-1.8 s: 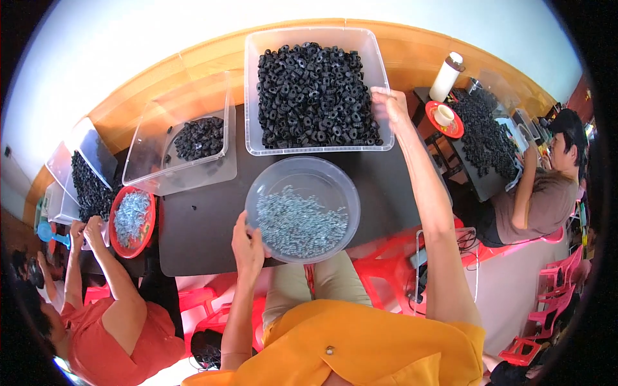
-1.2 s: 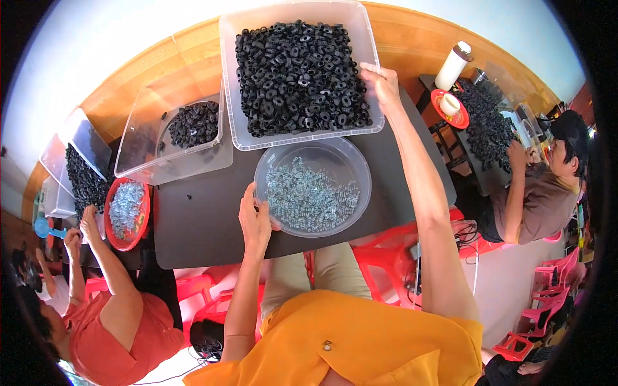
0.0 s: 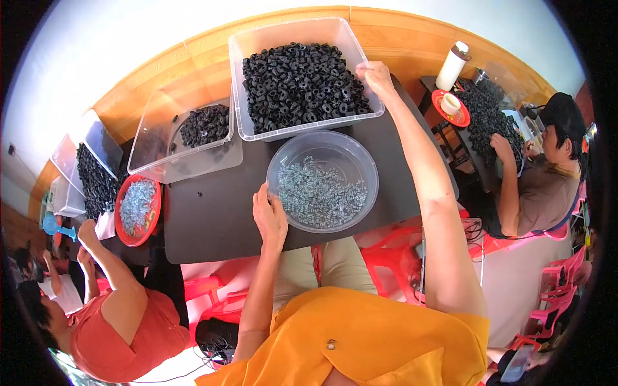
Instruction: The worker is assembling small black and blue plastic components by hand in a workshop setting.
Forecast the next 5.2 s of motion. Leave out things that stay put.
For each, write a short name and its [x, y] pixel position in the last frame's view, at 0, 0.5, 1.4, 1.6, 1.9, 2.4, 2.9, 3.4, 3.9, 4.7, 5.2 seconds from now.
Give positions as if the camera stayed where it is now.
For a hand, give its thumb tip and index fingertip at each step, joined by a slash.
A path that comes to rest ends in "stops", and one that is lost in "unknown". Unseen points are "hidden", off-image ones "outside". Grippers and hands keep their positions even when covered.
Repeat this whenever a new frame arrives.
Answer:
left hand: [274, 196]/[266, 183] [271, 147]/[257, 141] [270, 139]/[267, 135] [271, 137]/[270, 138] [269, 135]/[269, 136] [282, 177]/[271, 164] [277, 171]/[272, 162] [268, 149]/[261, 153] [251, 140]/[264, 147] [253, 143]/[263, 147] [269, 196]/[264, 187]
right hand: [358, 70]/[356, 72] [360, 74]/[358, 73] [360, 73]/[361, 66] [360, 74]/[363, 67] [358, 78]/[360, 73] [361, 77]/[361, 76] [363, 77]/[363, 73] [358, 74]/[359, 75] [356, 72]/[357, 71] [358, 72]/[365, 70] [330, 125]/[334, 123]

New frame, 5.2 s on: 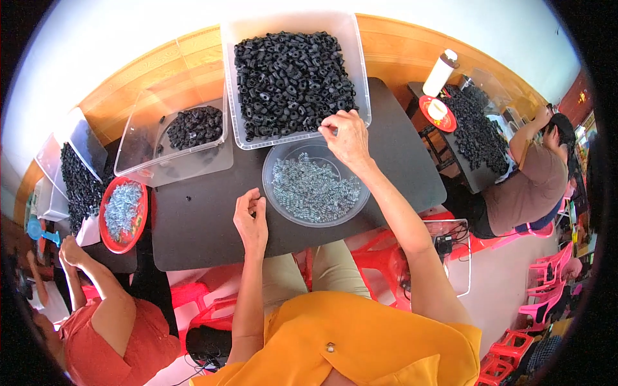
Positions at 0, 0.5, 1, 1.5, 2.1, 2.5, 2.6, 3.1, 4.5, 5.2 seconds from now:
black plastic ring housing: hidden hidden [312, 216] [293, 218] [295, 211] [298, 206] [299, 204] [310, 205] [294, 205] [304, 213]
small blue spring: hidden hidden hidden hidden hidden [326, 166] [322, 171] [312, 196] hidden hidden
black plastic insert: hidden hidden hidden hidden hidden hidden hidden hidden [329, 110] [318, 204]
left hand: [262, 200]/[257, 191] [265, 202]/[261, 192] [313, 223]/[312, 205] [295, 220]/[292, 210] [295, 212]/[295, 203] [297, 210]/[297, 200] [300, 209]/[298, 198] [310, 211]/[305, 196] [294, 210]/[291, 201] [305, 218]/[301, 208]
right hand: [324, 129]/[328, 127] [319, 118]/[322, 119] [318, 212]/[315, 212] [334, 176]/[331, 173] [332, 174]/[327, 170] [327, 170]/[326, 166] [326, 171]/[324, 168] [317, 197]/[321, 190] [330, 114]/[332, 109] [323, 207]/[316, 200]

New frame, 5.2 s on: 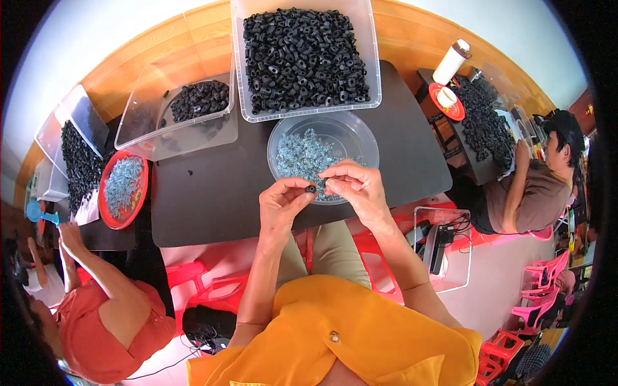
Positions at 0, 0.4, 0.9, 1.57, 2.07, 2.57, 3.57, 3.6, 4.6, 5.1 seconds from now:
black plastic ring housing: [310, 189] [316, 188] [317, 192] [316, 194] [315, 194] [316, 195] [240, 151] [223, 138] hidden hidden
black plastic insert: [324, 179] [322, 183] [320, 189] [318, 192] [317, 193] [317, 194] [240, 151] [223, 138] hidden hidden
left hand: [310, 194]/[307, 183] [316, 195]/[313, 184] [317, 197]/[315, 186] [316, 198]/[315, 189] [314, 200]/[315, 191] [316, 197]/[314, 190] [248, 166]/[245, 153] [227, 148]/[223, 136] [321, 104]/[322, 95] [325, 108]/[321, 101]
right hand: [330, 183]/[323, 175] [328, 187]/[322, 178] [328, 187]/[322, 182] [327, 189]/[323, 185] [328, 191]/[324, 189] [323, 205]/[316, 186] [337, 189]/[341, 173] [346, 185]/[349, 173] [335, 159]/[334, 156] [347, 150]/[345, 146]

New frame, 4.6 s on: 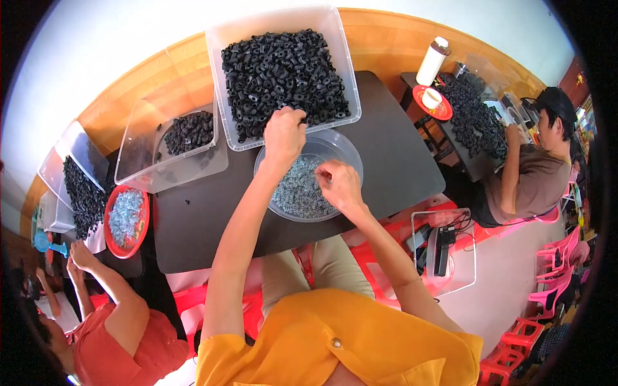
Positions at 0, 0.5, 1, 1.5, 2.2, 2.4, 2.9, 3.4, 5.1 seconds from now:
black plastic ring housing: hidden [305, 125] [298, 187] [302, 198] [294, 200] [292, 203] [284, 207] [287, 208] [281, 213]
small blue spring: hidden [329, 165] [312, 178] [307, 196] hidden hidden hidden hidden hidden
left hand: [301, 126]/[301, 116] [303, 130]/[298, 124] [294, 188]/[293, 177] [304, 201]/[295, 188] [298, 205]/[292, 198] [296, 208]/[291, 201] [289, 211]/[283, 204] [291, 211]/[286, 206] [285, 215]/[281, 211]
right hand: [321, 177]/[320, 174] [330, 168]/[328, 164] [318, 181]/[315, 175] [316, 194]/[314, 191] [313, 158]/[311, 155] [317, 124]/[316, 123] [309, 122]/[308, 117] [311, 117]/[304, 114] [313, 109]/[312, 103]

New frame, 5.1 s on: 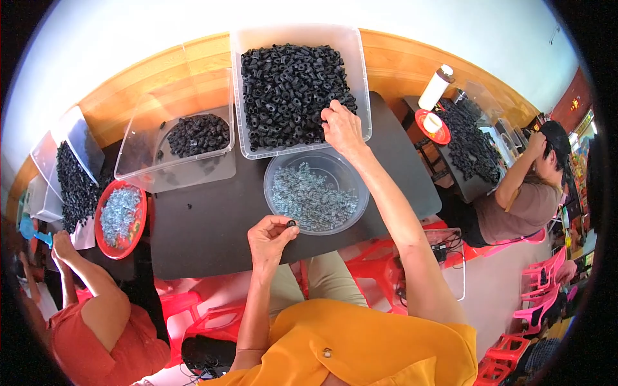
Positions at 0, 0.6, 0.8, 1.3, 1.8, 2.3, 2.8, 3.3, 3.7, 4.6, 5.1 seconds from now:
black plastic ring housing: [291, 224] [295, 225] [298, 227] [308, 231] [308, 233] [306, 231] [310, 229] [312, 226] hidden hidden hidden
black plastic insert: hidden hidden [311, 212] [312, 229] [312, 231] [308, 230] [313, 228] [314, 226] hidden hidden hidden
left hand: [294, 227]/[290, 221] [297, 229]/[294, 222] [298, 231]/[296, 222] [307, 238]/[305, 226] [306, 239]/[306, 228] [306, 234]/[304, 226] [309, 234]/[309, 227] [311, 229]/[310, 223] [303, 227]/[300, 221] [292, 122]/[290, 111] [348, 121]/[348, 115]
right hand: [326, 124]/[326, 118] [325, 138]/[319, 134] [316, 209]/[308, 203] [319, 228]/[313, 222] [318, 231]/[314, 226] [315, 230]/[316, 226] [319, 227]/[321, 224] [320, 236]/[315, 219] [309, 233]/[303, 218] [343, 219]/[344, 215] [358, 230]/[359, 224]

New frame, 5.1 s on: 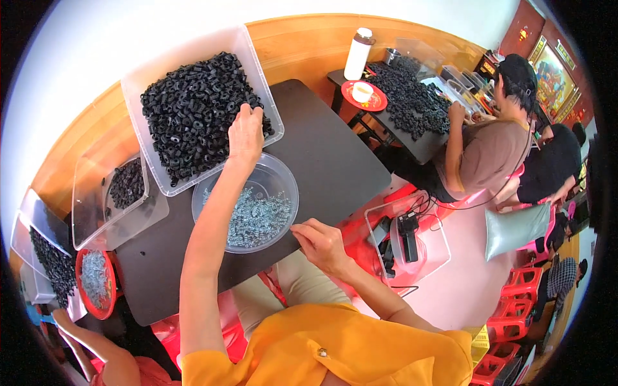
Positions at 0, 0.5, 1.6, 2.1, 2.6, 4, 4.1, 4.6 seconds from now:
black plastic ring housing: hidden [211, 182] [229, 273] [243, 283] [251, 284] [257, 187] [261, 187] [237, 225]
small blue spring: hidden hidden hidden [263, 183] [266, 186] [267, 187] [272, 182] [254, 215]
left hand: [259, 123]/[257, 117] [213, 184]/[209, 178] [229, 275]/[225, 266] [243, 285]/[240, 278] [249, 288]/[245, 279] [257, 189]/[256, 188] [261, 193]/[258, 188] [244, 230]/[230, 218]
right hand: [297, 233]/[296, 228] [294, 228]/[293, 224] [273, 193]/[266, 191] [266, 187]/[262, 182] [265, 187]/[262, 184] [267, 182]/[267, 182] [271, 179]/[271, 178] [256, 216]/[255, 212]

